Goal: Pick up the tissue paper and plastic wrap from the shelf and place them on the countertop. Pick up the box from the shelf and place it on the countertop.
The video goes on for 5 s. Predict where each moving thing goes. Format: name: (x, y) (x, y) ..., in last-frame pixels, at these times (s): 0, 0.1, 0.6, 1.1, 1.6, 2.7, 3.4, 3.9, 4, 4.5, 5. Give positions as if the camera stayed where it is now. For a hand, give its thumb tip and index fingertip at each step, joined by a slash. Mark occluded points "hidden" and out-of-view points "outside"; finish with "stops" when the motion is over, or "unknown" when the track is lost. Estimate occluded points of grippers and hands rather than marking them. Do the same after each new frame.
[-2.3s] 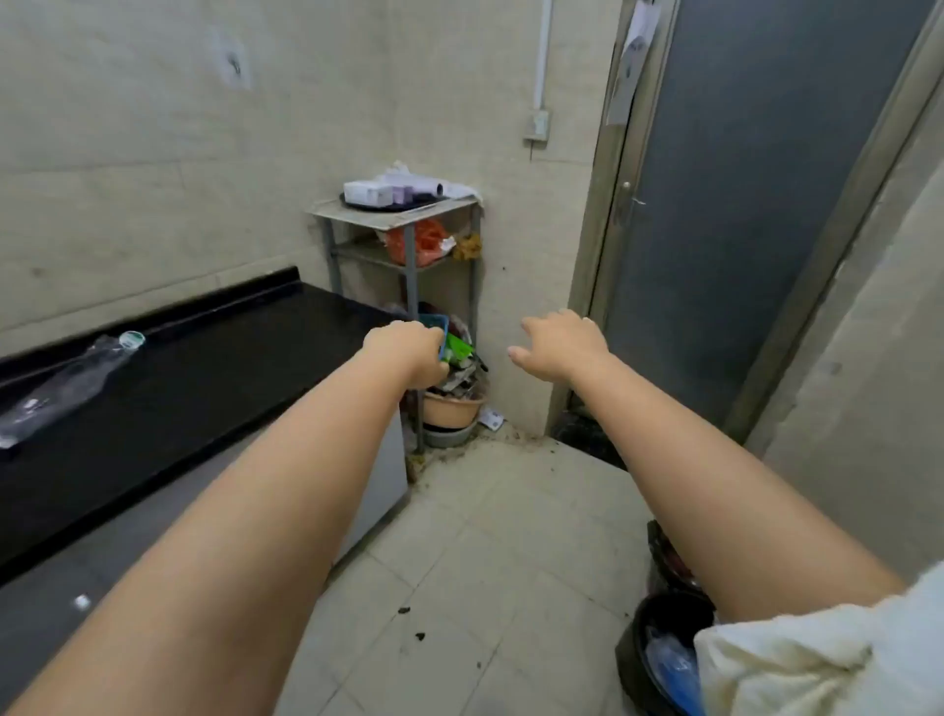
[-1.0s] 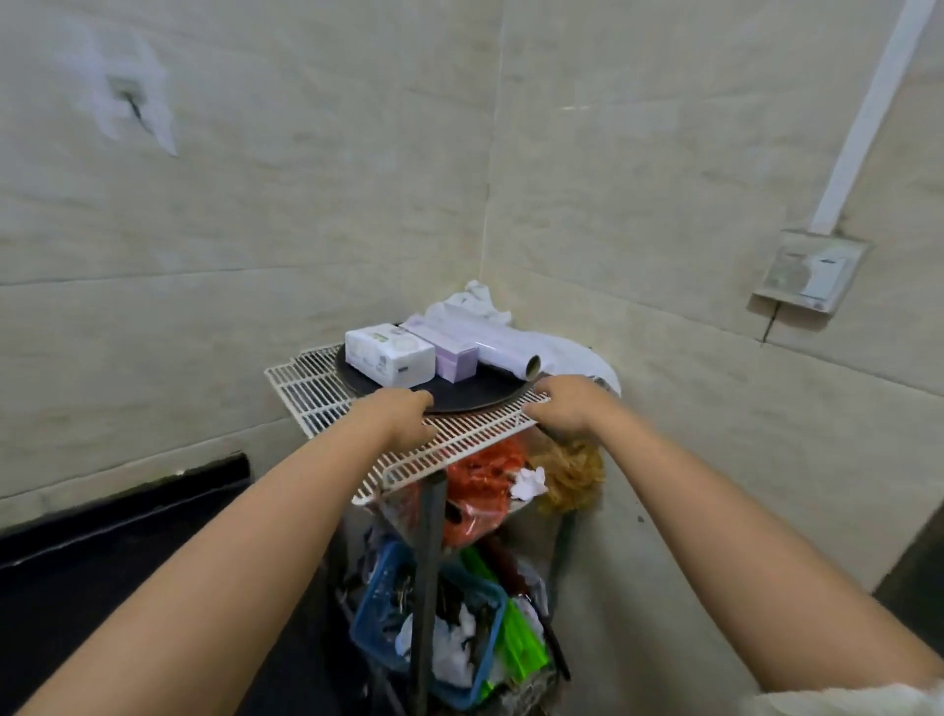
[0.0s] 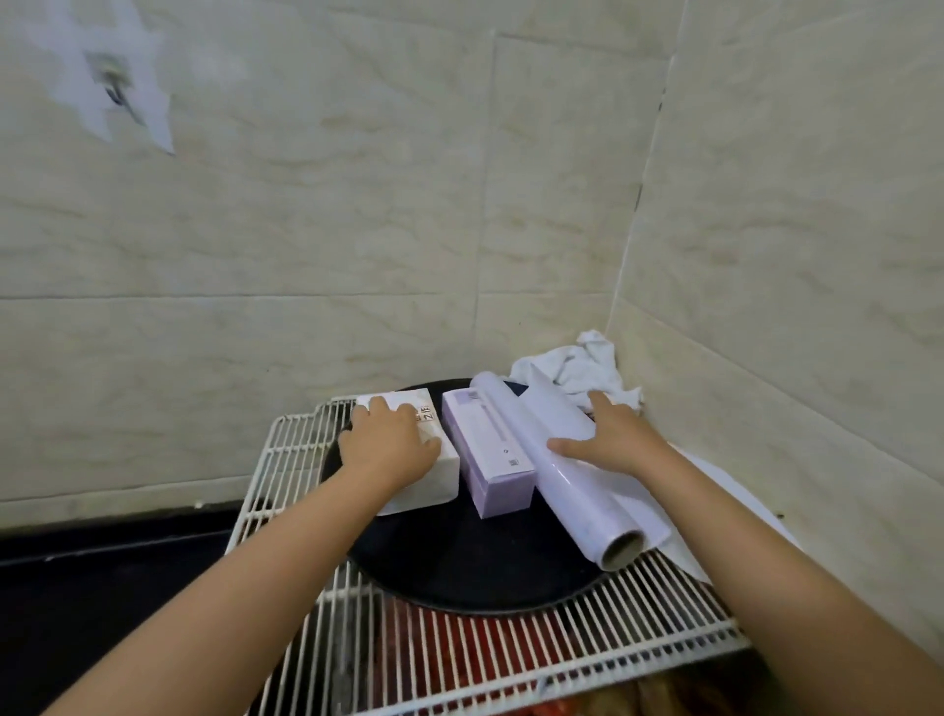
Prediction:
full white tissue pack: (409, 447) (408, 448) (403, 451) (372, 430) outside hidden outside outside outside outside outside
thick plastic wrap roll: (558, 472) (558, 472) (552, 459) (551, 406) (10, 544) hidden outside outside outside outside outside
white printed paper sleeve: (583, 456) (576, 456) (552, 455) (546, 405) outside hidden outside outside outside outside outside
left hand: (433, 433)/(404, 413) (435, 436)/(401, 414) (446, 448)/(406, 407) (397, 431)/(346, 387) outside unknown
right hand: (543, 446)/(582, 396) (533, 472)/(569, 411) (545, 504)/(573, 456) (549, 439)/(569, 416) outside/(70, 544) unknown

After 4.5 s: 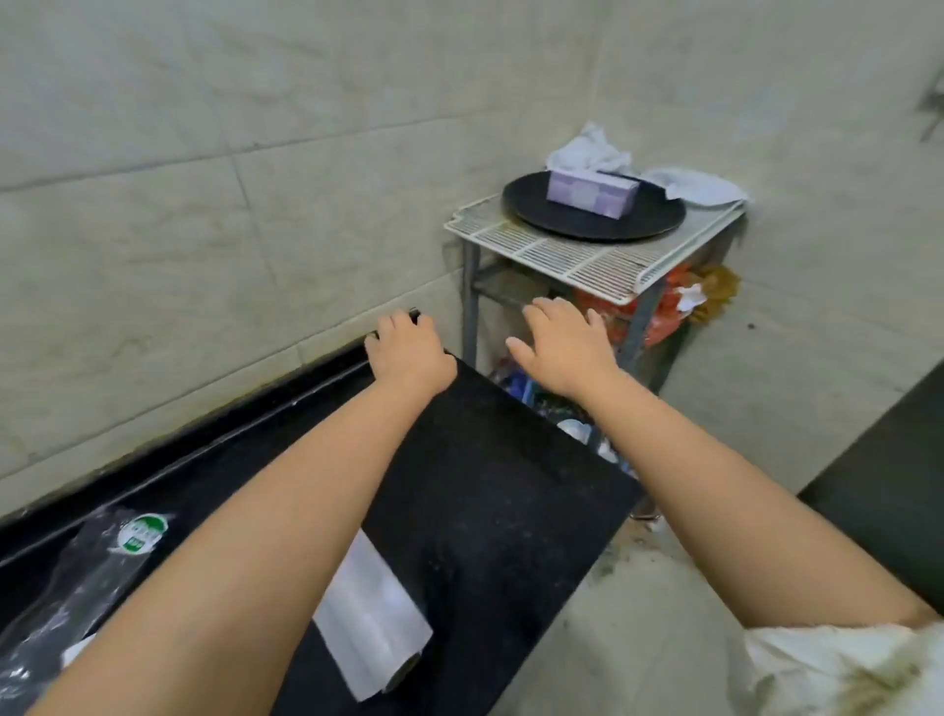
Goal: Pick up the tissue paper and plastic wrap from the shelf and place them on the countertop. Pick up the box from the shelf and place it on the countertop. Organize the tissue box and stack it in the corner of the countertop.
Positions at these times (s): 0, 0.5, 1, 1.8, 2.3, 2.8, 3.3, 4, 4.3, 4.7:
full white tissue pack: (77, 651) (77, 651) (77, 651) (77, 651) (77, 651) (77, 651) (77, 651) (77, 651) (140, 684) (150, 673)
purple and white box: (592, 192) (592, 192) (592, 192) (555, 191) (544, 339) (474, 500) (453, 513) stops
left hand: (442, 355)/(417, 328) (645, 225)/(609, 212) (591, 171)/(573, 169) (540, 226)/(509, 225) (558, 439)/(519, 468) outside (307, 708)/outside outside outside outside
right hand: (509, 336)/(523, 310) (735, 216)/(737, 201) (654, 170)/(651, 159) (575, 188)/(565, 172) (564, 341)/(526, 317) (494, 520)/(461, 486) (405, 529)/(388, 487) (179, 624)/(190, 578) outside/(119, 666) outside/(110, 668)

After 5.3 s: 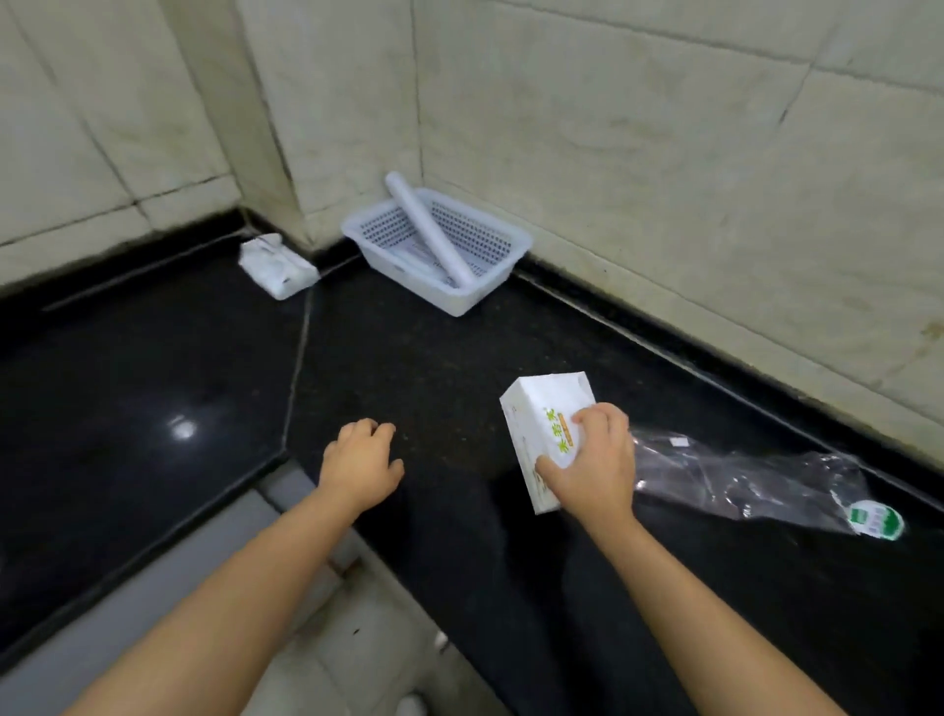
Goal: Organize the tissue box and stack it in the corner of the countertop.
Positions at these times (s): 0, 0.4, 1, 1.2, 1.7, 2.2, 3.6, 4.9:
full white tissue pack: (550, 437) (335, 374) (337, 318) (354, 312) (344, 296) (292, 293) (252, 242) hidden
crumpled opened tissue pack: (277, 266) (277, 266) (277, 266) (277, 266) (269, 268) (190, 270) (209, 265) hidden
left hand: (402, 456)/(390, 421) (175, 422)/(159, 398) (229, 319)/(226, 304) (276, 290)/(268, 283) (259, 279)/(258, 289) (169, 306)/(159, 302) (212, 277)/(207, 269) outside
right hand: (539, 465)/(571, 425) (309, 388)/(337, 345) (302, 321)/(331, 284) (325, 316)/(353, 280) (321, 298)/(342, 262) (262, 284)/(282, 253) (255, 257)/(259, 233) outside

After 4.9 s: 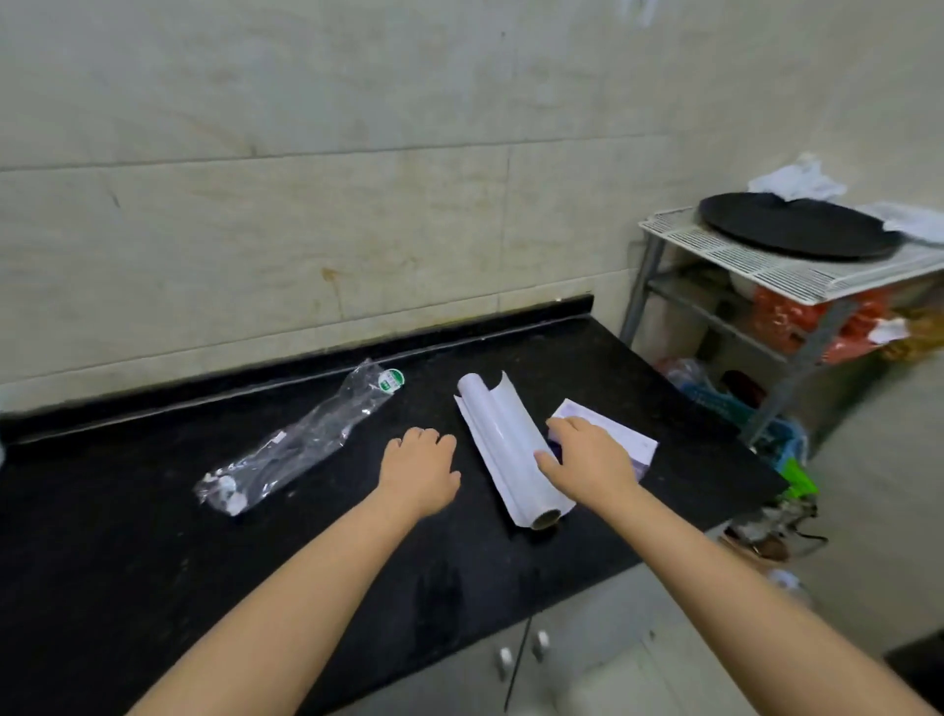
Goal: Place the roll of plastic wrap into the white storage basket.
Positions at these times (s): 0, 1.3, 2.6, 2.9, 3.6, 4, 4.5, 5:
thick plastic wrap roll: (507, 450) (510, 437) outside outside outside outside outside outside
white printed paper sleeve: (521, 447) (516, 440) outside outside outside (9, 647) (25, 634) (25, 634)
left hand: (457, 469)/(446, 439) (512, 434)/(481, 414) outside outside outside outside outside outside
right hand: (536, 446)/(549, 430) (551, 420)/(547, 405) (226, 615)/(198, 573) outside/(45, 679) (47, 587)/(50, 575) (48, 584)/(60, 562) outside outside

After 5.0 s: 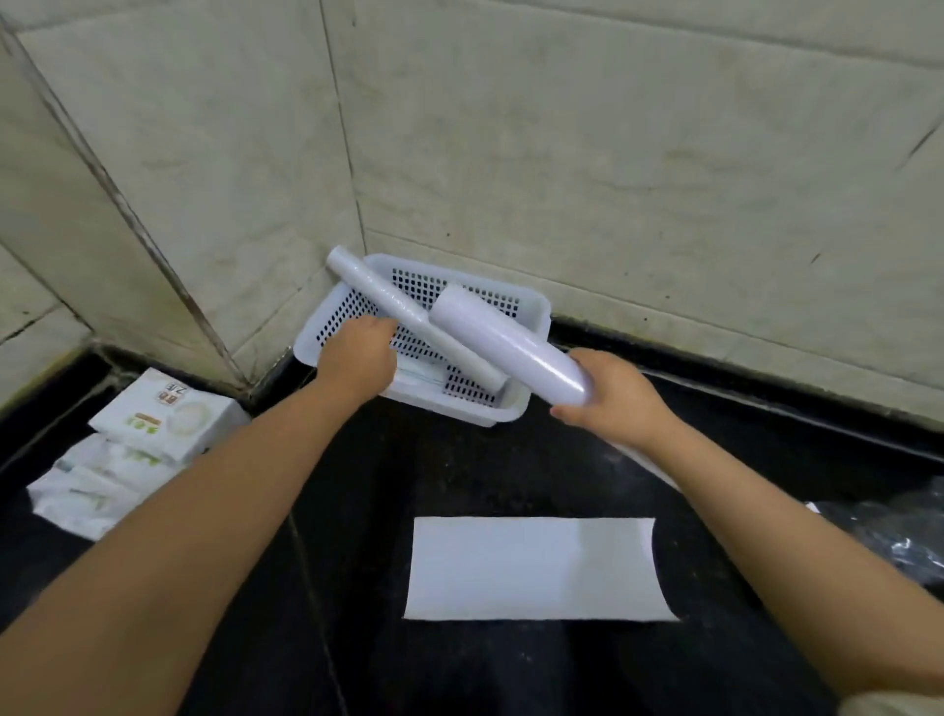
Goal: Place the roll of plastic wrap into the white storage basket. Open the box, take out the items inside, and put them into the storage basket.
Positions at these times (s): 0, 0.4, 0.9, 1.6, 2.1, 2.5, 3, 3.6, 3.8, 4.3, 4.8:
thick plastic wrap roll: (552, 375) (548, 368) (562, 359) (535, 341) (389, 291) (418, 306) (421, 304) (422, 312) stops
thin plastic wrap roll: (416, 320) (417, 318) (425, 298) (429, 288) stops
left hand: (386, 345)/(385, 332) (406, 324)/(426, 299) (412, 305)/(434, 284) (393, 314)/(394, 307) (327, 353)/(321, 338) (332, 353)/(306, 333) (336, 356)/(313, 339) (445, 420)/(435, 380) (471, 497)/(463, 453) (638, 549)/(636, 507) outside
right hand: (551, 411)/(557, 378) (538, 392)/(546, 366) (549, 386)/(554, 350) (523, 370)/(526, 336) (391, 319)/(400, 295) (423, 325)/(428, 306) (424, 335)/(430, 290) (579, 420)/(580, 393) (640, 496)/(634, 469) (857, 667)/(855, 615) outside

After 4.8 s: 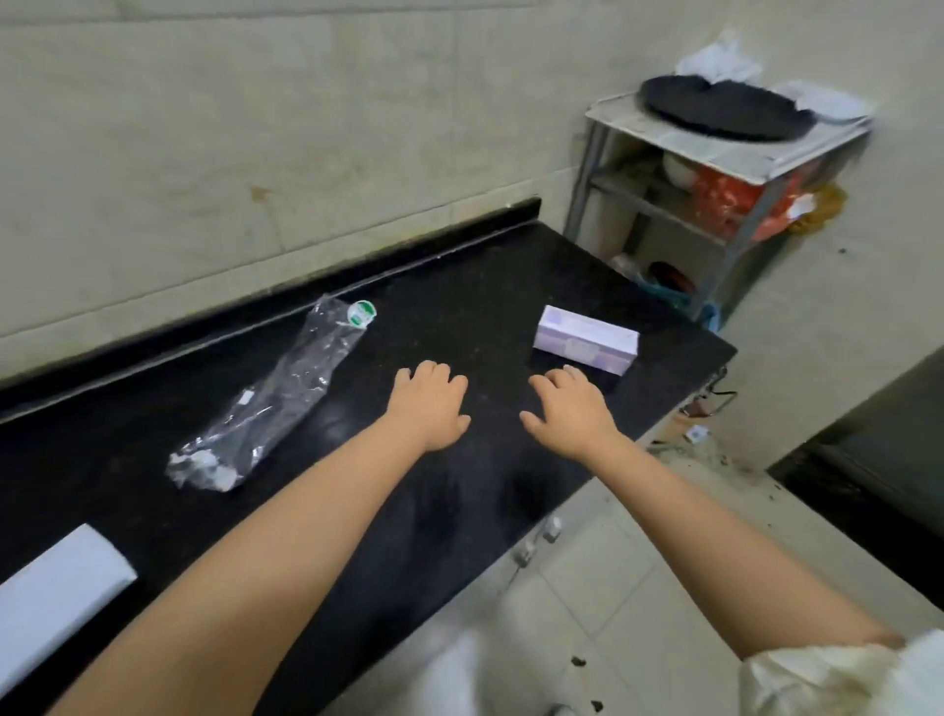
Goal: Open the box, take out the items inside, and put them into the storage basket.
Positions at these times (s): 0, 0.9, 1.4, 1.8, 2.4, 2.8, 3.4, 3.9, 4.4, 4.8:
purple and white box: (586, 341) (572, 353) (546, 349) (480, 486) outside outside outside outside outside outside
left hand: (468, 412)/(455, 377) (576, 334)/(564, 308) (564, 335)/(541, 313) (516, 493)/(460, 470) outside outside outside outside outside outside
right hand: (519, 410)/(532, 378) (615, 354)/(611, 320) (603, 331)/(581, 308) (541, 439)/(493, 423) outside outside outside/(29, 683) outside outside outside

